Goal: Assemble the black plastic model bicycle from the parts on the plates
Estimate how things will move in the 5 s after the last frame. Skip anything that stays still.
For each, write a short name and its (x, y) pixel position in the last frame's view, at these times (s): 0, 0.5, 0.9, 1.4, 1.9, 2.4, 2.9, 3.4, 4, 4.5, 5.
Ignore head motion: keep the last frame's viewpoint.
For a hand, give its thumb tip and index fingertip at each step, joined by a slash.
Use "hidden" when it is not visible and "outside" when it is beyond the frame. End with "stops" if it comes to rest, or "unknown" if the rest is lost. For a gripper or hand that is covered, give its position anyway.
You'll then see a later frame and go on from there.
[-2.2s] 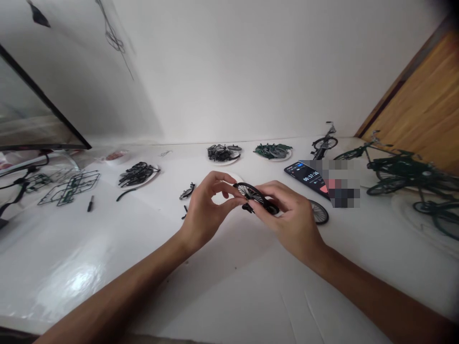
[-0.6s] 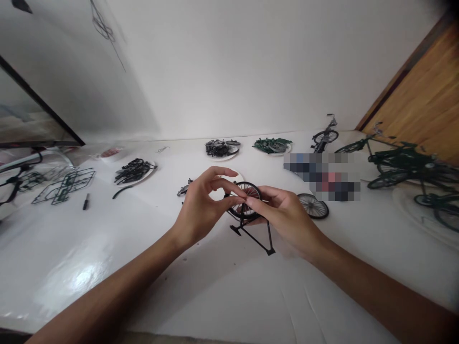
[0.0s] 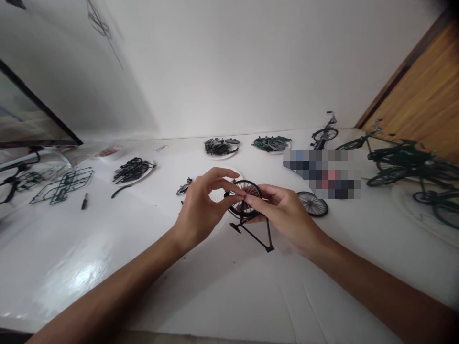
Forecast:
black model bicycle frame with rear wheel: (249, 210) (249, 211) (249, 211) (249, 210) (249, 212) (249, 213) (250, 213) (252, 211) (251, 209) (253, 201) (254, 200)
left hand: (243, 195)/(240, 179) (245, 194)/(237, 177) (243, 194)/(237, 177) (241, 194)/(241, 175) (243, 193)/(241, 179) (242, 194)/(240, 176) (242, 204)/(249, 201) (239, 204)/(246, 200) (240, 197)/(242, 200) (244, 196)/(247, 199) (244, 195)/(239, 192)
right hand: (246, 194)/(240, 193) (246, 195)/(240, 195) (246, 194)/(240, 194) (247, 192)/(242, 194) (247, 194)/(240, 193) (245, 196)/(239, 194) (243, 200)/(241, 198) (245, 199)/(241, 196) (245, 196)/(242, 192) (251, 195)/(249, 190) (251, 195)/(249, 191)

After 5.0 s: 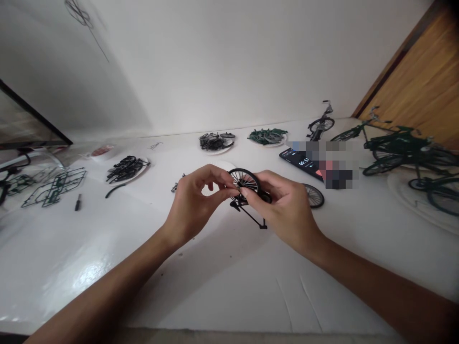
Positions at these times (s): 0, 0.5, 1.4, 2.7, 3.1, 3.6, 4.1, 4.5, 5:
black model bicycle frame with rear wheel: (248, 194) (249, 193) (252, 190) (238, 215) (239, 213) (242, 204) (245, 199) (244, 204) (242, 204)
left hand: (238, 189)/(233, 186) (240, 189)/(234, 183) (236, 189)/(231, 183) (233, 194)/(236, 173) (233, 194)/(235, 173) (236, 191)/(229, 169) (236, 191)/(228, 176) (237, 194)/(237, 183) (233, 188)/(235, 172)
right hand: (245, 189)/(243, 185) (247, 189)/(244, 187) (248, 190)/(238, 188) (235, 192)/(230, 192) (235, 192)/(231, 190) (238, 191)/(236, 183) (241, 192)/(237, 189) (238, 190)/(238, 183) (240, 184)/(238, 183)

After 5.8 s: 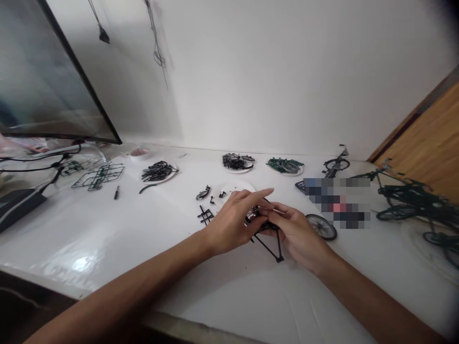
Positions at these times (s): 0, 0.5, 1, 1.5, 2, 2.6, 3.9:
left hand: (262, 216)/(276, 190) (261, 210)/(264, 203) (262, 212)/(262, 204) (257, 209)/(263, 206) (256, 210)/(264, 203) (256, 208)/(265, 207) (254, 205)/(258, 210)

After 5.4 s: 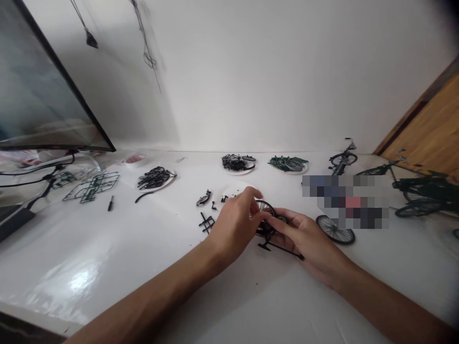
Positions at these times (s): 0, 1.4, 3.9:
black model bicycle frame with rear wheel: (271, 229) (270, 227) (257, 218)
left hand: (265, 213)/(262, 201) (264, 205)/(266, 206) (263, 201)/(260, 191)

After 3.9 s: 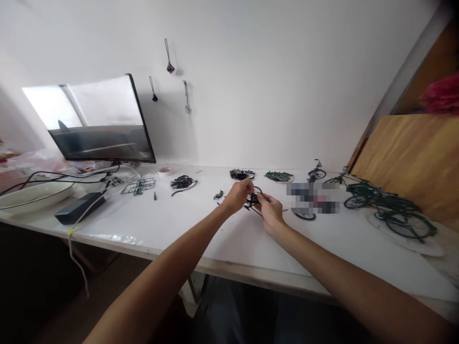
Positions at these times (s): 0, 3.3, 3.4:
black model bicycle frame with rear wheel: (255, 202) (242, 209) (242, 209)
left hand: (258, 190)/(256, 186) (212, 181)/(214, 180) (225, 187)/(229, 188)

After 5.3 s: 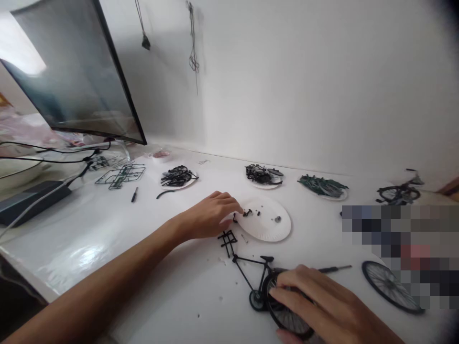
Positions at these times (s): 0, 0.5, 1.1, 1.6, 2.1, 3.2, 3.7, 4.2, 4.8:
black model bicycle frame with rear wheel: (271, 289) (275, 283) (282, 290) (272, 278) (273, 280) (274, 287) (276, 281) (278, 282) (279, 285)
small black pedal crank: (235, 218) (236, 223) (284, 283) (267, 300) (260, 299) hidden hidden hidden hidden
left hand: (235, 221)/(246, 215) (237, 224)/(237, 227) (275, 280)/(275, 274) (257, 254)/(248, 261) (263, 295)/(265, 295) (266, 319)/(255, 278) (265, 308)/(259, 298) (261, 295)/(266, 283) (257, 292)/(271, 275)
right hand: (286, 315)/(272, 294) (293, 297)/(280, 280) (296, 291)/(291, 290) (282, 303)/(269, 306) (282, 302)/(263, 307) (287, 312)/(265, 297) (291, 309)/(266, 288) unknown

